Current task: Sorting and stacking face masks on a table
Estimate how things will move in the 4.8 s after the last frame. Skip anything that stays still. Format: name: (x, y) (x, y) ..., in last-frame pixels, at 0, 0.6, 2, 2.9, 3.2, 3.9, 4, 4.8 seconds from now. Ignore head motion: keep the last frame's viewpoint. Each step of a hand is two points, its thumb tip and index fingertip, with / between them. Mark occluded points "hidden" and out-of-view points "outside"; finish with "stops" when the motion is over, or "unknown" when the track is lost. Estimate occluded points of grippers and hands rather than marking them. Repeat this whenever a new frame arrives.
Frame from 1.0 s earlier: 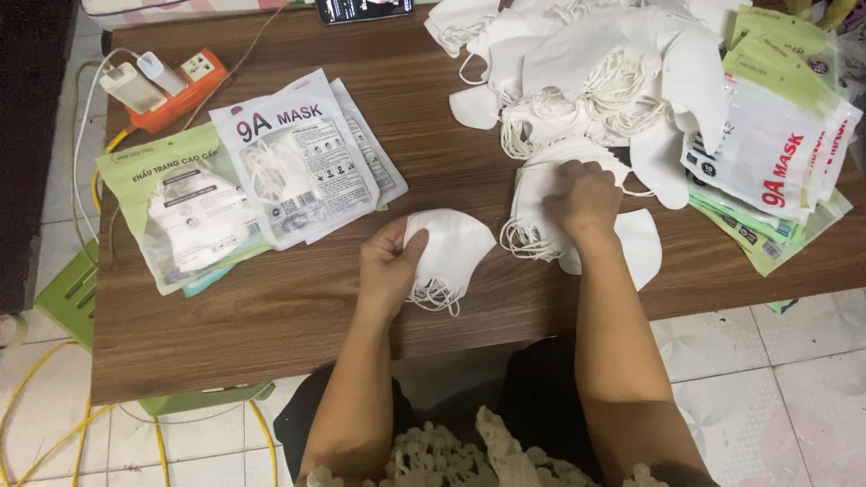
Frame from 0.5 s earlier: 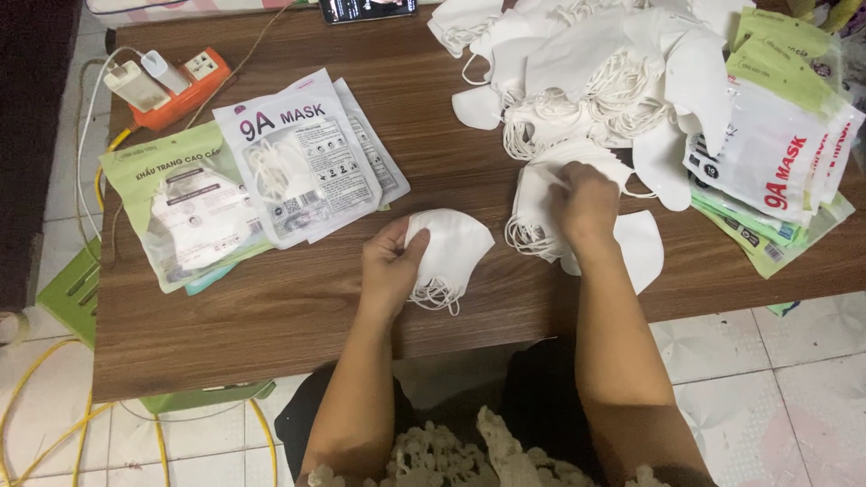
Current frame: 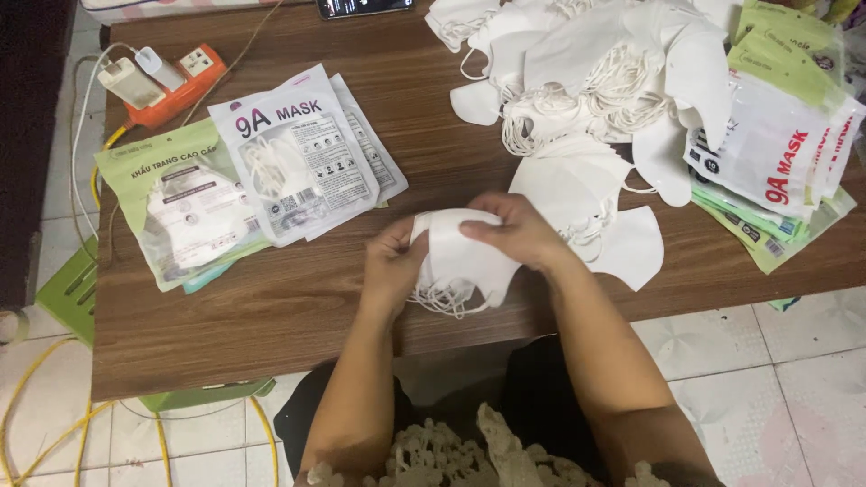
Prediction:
white folded face mask: (563, 191) (563, 191) (490, 244) (458, 253) (450, 245) (456, 244) (456, 244) hidden
white folded face mask: hidden hidden (567, 188) (567, 188) (567, 188) (553, 192) (552, 192) (456, 255)
right hand: (461, 233)/(466, 226) (448, 236)/(460, 228) (489, 213)/(485, 206) (446, 238)/(462, 235) (469, 240)/(479, 224) (554, 193)/(569, 156) (554, 193)/(567, 162) (449, 233)/(462, 230)

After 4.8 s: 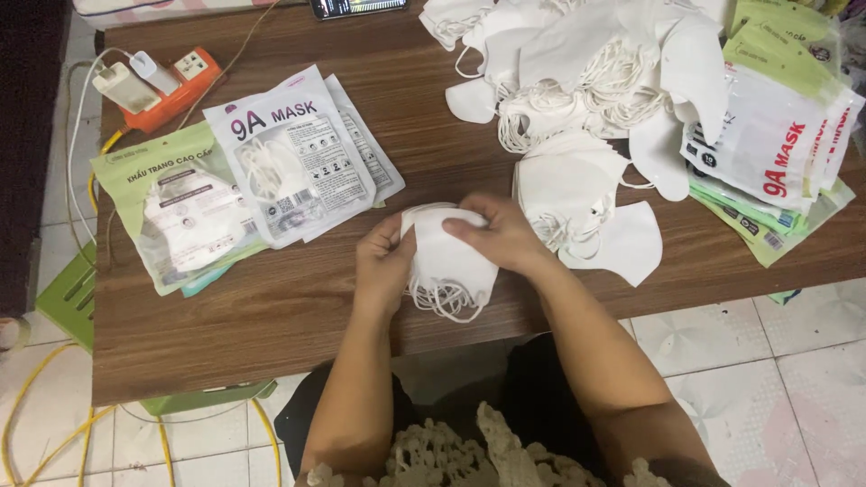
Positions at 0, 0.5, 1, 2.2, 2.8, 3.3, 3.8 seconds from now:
stack of white face masks: (441, 254) (445, 256) (448, 254) (458, 250) (458, 250) (457, 247) (468, 243)
white folded face mask: (562, 189) (562, 189) (562, 189) (548, 186) (533, 185) (475, 245) (478, 246)
left hand: (414, 227)/(413, 213) (410, 222)/(416, 215) (414, 225)/(414, 216) (438, 246)/(444, 223) (440, 248)/(447, 226) (438, 221)/(438, 222) (444, 225)/(446, 221)
right hand: (446, 231)/(458, 228) (444, 233)/(463, 234) (462, 224)/(477, 218) (540, 195)/(568, 150) (556, 173)/(561, 161) (479, 228)/(480, 219) (441, 359)/(444, 349)

